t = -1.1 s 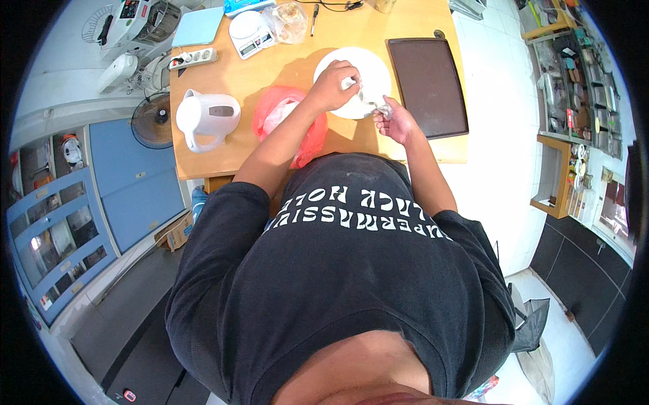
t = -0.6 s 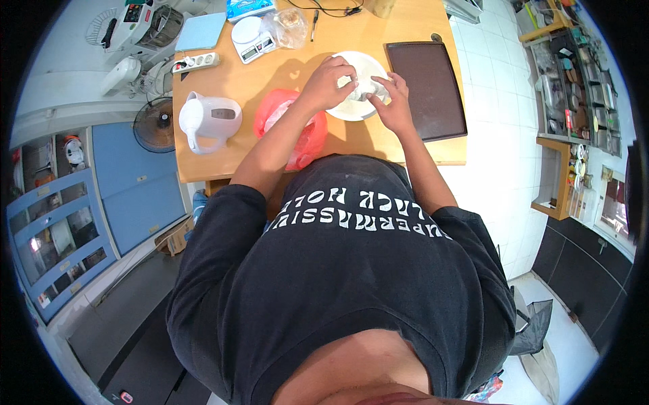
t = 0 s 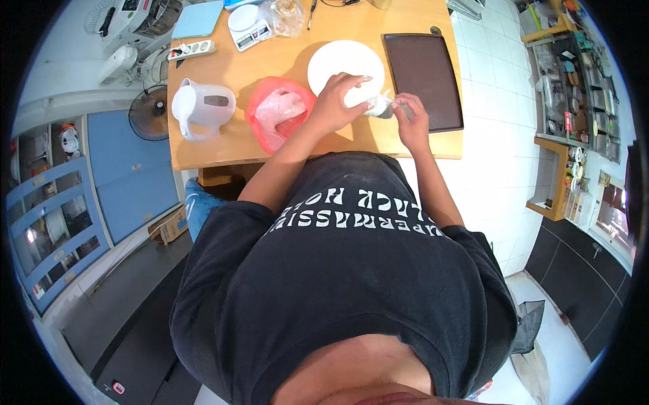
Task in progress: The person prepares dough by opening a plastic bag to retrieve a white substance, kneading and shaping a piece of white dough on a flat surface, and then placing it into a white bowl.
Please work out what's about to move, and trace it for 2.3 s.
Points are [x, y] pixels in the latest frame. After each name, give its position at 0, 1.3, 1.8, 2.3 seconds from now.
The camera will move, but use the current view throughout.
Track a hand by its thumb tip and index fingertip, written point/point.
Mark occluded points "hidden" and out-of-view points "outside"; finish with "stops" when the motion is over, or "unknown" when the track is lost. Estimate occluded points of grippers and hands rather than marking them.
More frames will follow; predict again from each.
small clear plastic bag of white substance: [375, 104] [388, 107] [389, 98] [389, 98]
white bowl: [346, 73] [346, 73] [344, 76] [335, 100]
left hand: [365, 106]/[367, 90] [346, 119]/[338, 108] [323, 126]/[308, 115] [297, 132]/[288, 124]
right hand: [392, 106]/[395, 102] [393, 111]/[404, 98] [357, 104]/[362, 109] [367, 115]/[379, 122]

